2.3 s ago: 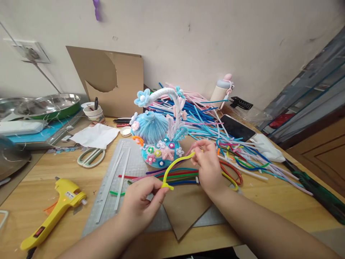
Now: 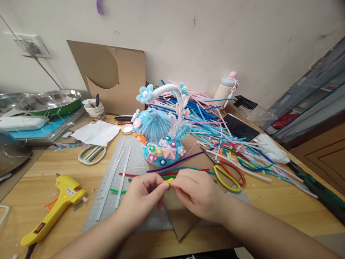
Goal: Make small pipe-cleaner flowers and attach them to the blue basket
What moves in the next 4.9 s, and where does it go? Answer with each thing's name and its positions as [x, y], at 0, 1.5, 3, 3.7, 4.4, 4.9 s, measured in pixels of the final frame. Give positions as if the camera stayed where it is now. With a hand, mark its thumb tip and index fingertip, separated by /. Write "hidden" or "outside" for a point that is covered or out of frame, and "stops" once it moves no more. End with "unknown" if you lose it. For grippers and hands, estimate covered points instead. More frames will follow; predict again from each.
yellow pipe cleaner (flower piece): [169, 181] [171, 192] [171, 188] [176, 185] [186, 171] [223, 171]
left hand: [172, 184]/[164, 195] [173, 192]/[166, 201] [172, 189]/[166, 198] [166, 186]/[165, 193] [174, 190]/[179, 190] [216, 190]/[213, 191]
right hand: [175, 188]/[172, 192] [175, 194]/[179, 202] [174, 196]/[171, 190] [172, 180]/[176, 189] [183, 185]/[188, 194] [230, 178]/[226, 173]

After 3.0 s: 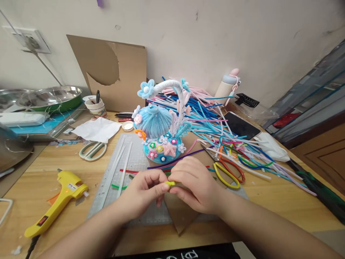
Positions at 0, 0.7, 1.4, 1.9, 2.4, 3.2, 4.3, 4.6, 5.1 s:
yellow pipe cleaner (flower piece): [171, 183] [176, 181] [186, 167] [223, 168] [228, 147] [228, 160] [223, 160] [179, 188] hidden
scissors with red and yellow handles: [225, 169] [225, 169] [225, 169] [223, 169] [271, 170] [251, 193] [238, 165] [224, 157] [228, 162]
left hand: [172, 185]/[166, 193] [166, 182]/[165, 188] [174, 186]/[179, 186] [216, 186]/[213, 187] [228, 152]/[219, 159] [239, 160]/[226, 164] [231, 162]/[222, 164] [183, 190]/[180, 192] [142, 205]/[141, 212]
right hand: [174, 191]/[172, 185] [172, 176]/[176, 185] [183, 181]/[188, 190] [229, 175]/[225, 171] [287, 173]/[249, 169] [243, 195]/[233, 193] [228, 164]/[235, 170] [223, 162]/[221, 157] [177, 174]/[176, 171]

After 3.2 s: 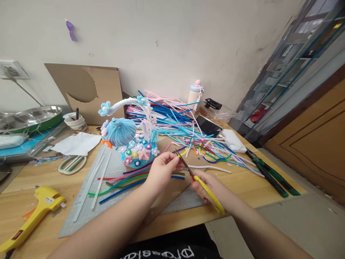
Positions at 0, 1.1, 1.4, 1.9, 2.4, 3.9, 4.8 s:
yellow pipe cleaner (flower piece): [178, 158] [179, 159] [143, 186] hidden hidden hidden [135, 182]
scissors with red and yellow handles: [198, 182] [201, 161] [190, 156] [194, 160] stops
left hand: [184, 157]/[179, 162] [183, 160]/[179, 162] [144, 188]/[143, 190] [117, 209]/[117, 215] [118, 207]/[117, 215] [118, 210]/[118, 208] [134, 184]/[136, 182]
right hand: [188, 184]/[189, 185] [192, 162]/[199, 166] [187, 160]/[188, 156] [143, 175]/[143, 173] [142, 181]/[143, 183] [149, 176]/[149, 177] [132, 178]/[138, 185]

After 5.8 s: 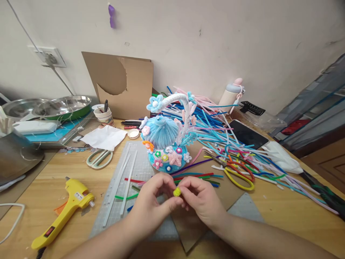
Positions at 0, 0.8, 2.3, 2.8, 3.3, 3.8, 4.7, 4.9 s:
yellow pipe cleaner (flower piece): [177, 192] [174, 190] [174, 196] [175, 227] [176, 233] [175, 213] [174, 192] [174, 192]
left hand: [180, 196]/[176, 193] [173, 193]/[171, 193] [175, 192]/[170, 191] [177, 219]/[181, 221] [178, 233]/[179, 224] [175, 202]/[177, 212] [175, 187]/[173, 187] [174, 187]/[174, 185]
right hand: [177, 186]/[178, 194] [179, 189]/[172, 192] [176, 193]/[174, 197] [177, 220]/[175, 223] [176, 228]/[180, 224] [179, 213]/[178, 213] [179, 190]/[176, 194] [179, 191]/[177, 195]

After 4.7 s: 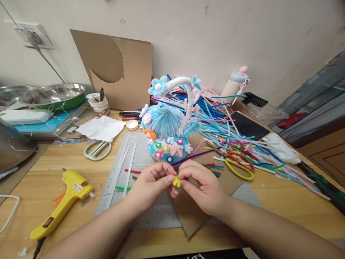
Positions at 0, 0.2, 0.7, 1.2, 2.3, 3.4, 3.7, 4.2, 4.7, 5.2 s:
yellow pipe cleaner (flower piece): [177, 182] [177, 181] [178, 181] [178, 179] [175, 175] [175, 179] [175, 180] [176, 178] [175, 174] [175, 181]
left hand: [178, 177]/[176, 177] [177, 177]/[176, 175] [181, 181]/[178, 178] [182, 184]/[177, 175] [181, 181]/[176, 180] [180, 180]/[175, 184] [181, 182]/[175, 185] [182, 184]/[176, 184] [180, 179]/[176, 178] [178, 175]/[177, 182]

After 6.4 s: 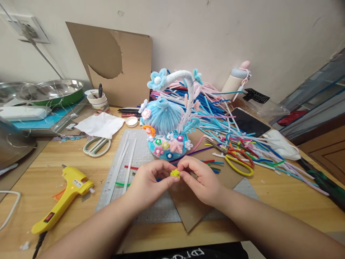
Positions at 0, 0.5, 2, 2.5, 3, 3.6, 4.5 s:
yellow pipe cleaner (flower piece): [175, 173] [175, 179] [176, 174] [175, 173] [177, 177] [175, 174] [177, 181]
left hand: [180, 178]/[177, 175] [184, 187]/[176, 174] [181, 177]/[176, 181] stops
right hand: [180, 172]/[179, 176] [180, 177]/[179, 183] [182, 178]/[182, 185] [178, 172]/[180, 174] [181, 177]/[181, 179] [180, 173]/[178, 177] [180, 180]/[181, 186]

